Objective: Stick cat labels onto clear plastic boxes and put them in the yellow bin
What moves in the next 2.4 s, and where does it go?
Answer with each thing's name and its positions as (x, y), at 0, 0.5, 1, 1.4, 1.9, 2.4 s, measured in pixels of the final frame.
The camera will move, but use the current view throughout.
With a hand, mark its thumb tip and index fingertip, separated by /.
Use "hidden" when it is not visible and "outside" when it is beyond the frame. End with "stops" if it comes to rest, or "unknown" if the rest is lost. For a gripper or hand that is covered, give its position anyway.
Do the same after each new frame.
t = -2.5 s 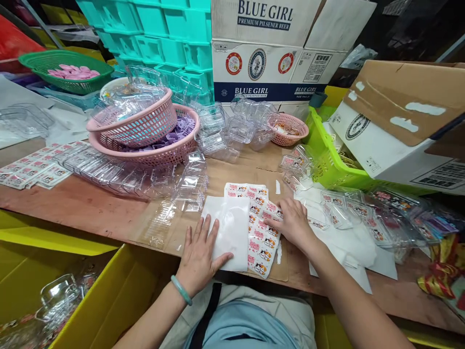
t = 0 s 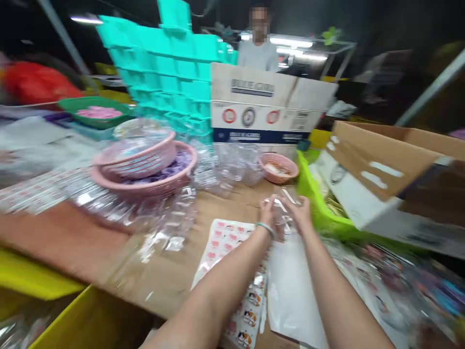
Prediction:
bunch of labelled clear boxes: (283, 210) (228, 188) (25, 263) outside outside hidden

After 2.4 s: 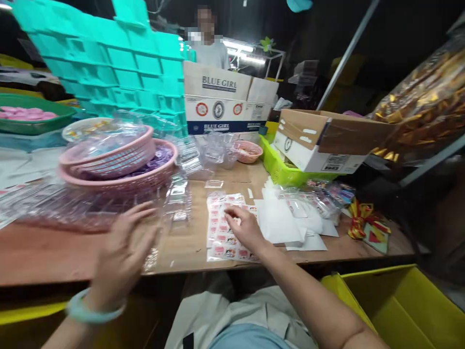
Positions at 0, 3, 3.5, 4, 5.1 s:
bunch of labelled clear boxes: (304, 204) outside outside hidden hidden
bunch of labelled clear boxes: (328, 200) (328, 200) (328, 200) (328, 200) (238, 208)
left hand: (156, 233)/(152, 213) outside outside (245, 247)/(249, 228) (148, 313)/(159, 251)
right hand: (227, 215)/(223, 214) outside outside (273, 229)/(271, 219) (248, 212)/(239, 192)

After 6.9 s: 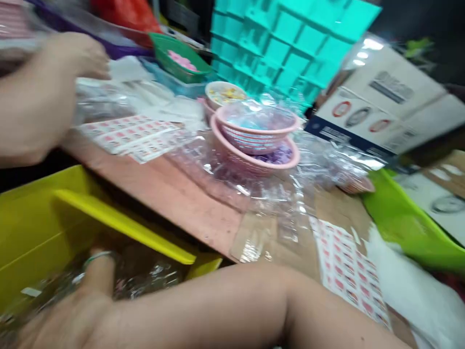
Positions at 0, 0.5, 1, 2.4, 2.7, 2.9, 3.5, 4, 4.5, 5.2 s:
nested stack of clear boxes: (292, 215) (292, 215) (299, 213) (216, 187) (203, 183) stops
cat label sheet: hidden hidden hidden (361, 260) (361, 260) (360, 260) (358, 258) (372, 267) (401, 265) outside
stack of cat label sheets: (349, 271) (349, 271) (349, 271) (349, 271) (349, 271) (361, 283) (343, 284) (347, 285) (345, 281) (345, 281)
pile of white backing sheets: (418, 296) (418, 296) (418, 296) (418, 296) (418, 296) (445, 305) (444, 309) (464, 303) (462, 308) (426, 304)

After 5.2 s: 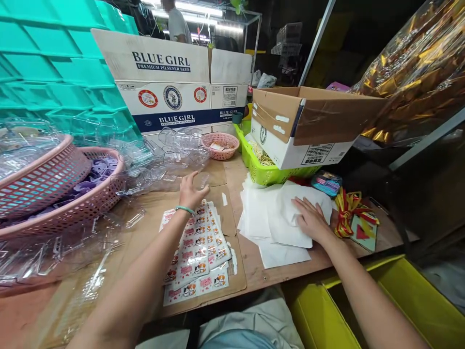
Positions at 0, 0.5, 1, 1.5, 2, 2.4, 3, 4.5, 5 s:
cat label sheet: (195, 242) (195, 242) (174, 241) (182, 238) (201, 244) (210, 241) (219, 251) (168, 239) (163, 235)
clear plastic box: (199, 181) (241, 202) (236, 200) stops
cat label sticker: hidden hidden hidden hidden hidden hidden (216, 279) (238, 224) (235, 233)
left hand: (208, 186)/(200, 173) (238, 210)/(236, 188) (152, 247)/(145, 236) (168, 257)/(168, 264) (182, 271)/(186, 277) (197, 269)/(198, 276) (201, 284)/(207, 303) (166, 268)/(152, 270) (232, 233)/(234, 237)
right hand: (301, 214)/(290, 201) (285, 208)/(284, 198) (180, 276)/(180, 241) (177, 287)/(174, 256) (210, 283)/(194, 266) (214, 276)/(197, 271) (228, 292)/(215, 289) (242, 222)/(241, 220) (242, 224)/(240, 225)

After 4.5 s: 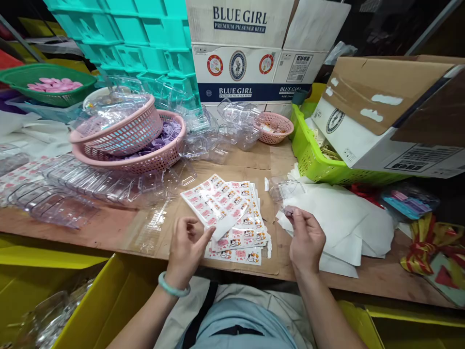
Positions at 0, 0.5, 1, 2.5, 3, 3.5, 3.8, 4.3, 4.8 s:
clear plastic box: (286, 190) (286, 190) (269, 199) (241, 218) (241, 217) (241, 218) (241, 217) (238, 217) (241, 214)
cat label sticker: (288, 213) (285, 220) (280, 187) (240, 213) (237, 213) (237, 213) (237, 213) (234, 213) (238, 213)
left hand: (217, 228)/(205, 226) (286, 220)/(283, 224) (276, 189)/(268, 186) (231, 209)/(234, 203) (231, 210)/(234, 203) (231, 210)/(234, 203) (231, 209)/(234, 203) (238, 215)/(236, 204) (232, 214)/(235, 204)
right hand: (295, 212)/(292, 210) (294, 214)/(289, 214) (286, 195)/(282, 181) (243, 215)/(243, 213) (239, 210)/(240, 209) (240, 209)/(239, 209) (240, 208)/(239, 208) (242, 212)/(237, 210) (244, 214)/(242, 215)

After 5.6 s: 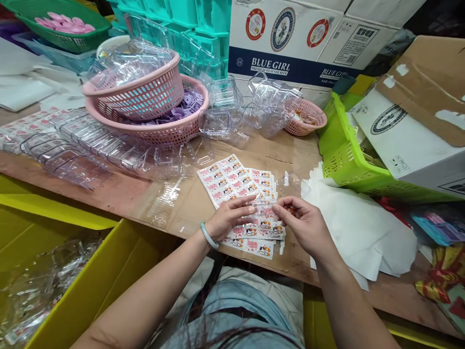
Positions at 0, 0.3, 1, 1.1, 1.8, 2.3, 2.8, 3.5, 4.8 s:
cat label sheet: (227, 182) (227, 182) (227, 182) (227, 182) (227, 182) (227, 182) (228, 189) (246, 180) (252, 196)
clear plastic box: (263, 213) (261, 213) (258, 211) (258, 211) (257, 212) (286, 218) (362, 212) stops
cat label sticker: (269, 212) (264, 212) (261, 211) (261, 211) (261, 211) (284, 216) (350, 213) stops
left hand: (254, 208)/(257, 197) (254, 209)/(257, 197) (255, 208)/(258, 197) (255, 208)/(258, 197) (262, 213)/(258, 200) (271, 222)/(267, 205) (234, 212)/(235, 207) (239, 212)/(237, 210) (244, 220)/(243, 222)
right hand: (276, 206)/(277, 210) (269, 207)/(272, 211) (266, 206)/(269, 211) (266, 206)/(269, 211) (266, 207)/(266, 213) (279, 216)/(288, 196) (343, 213)/(363, 203) (271, 197)/(282, 188) (251, 206)/(247, 205)

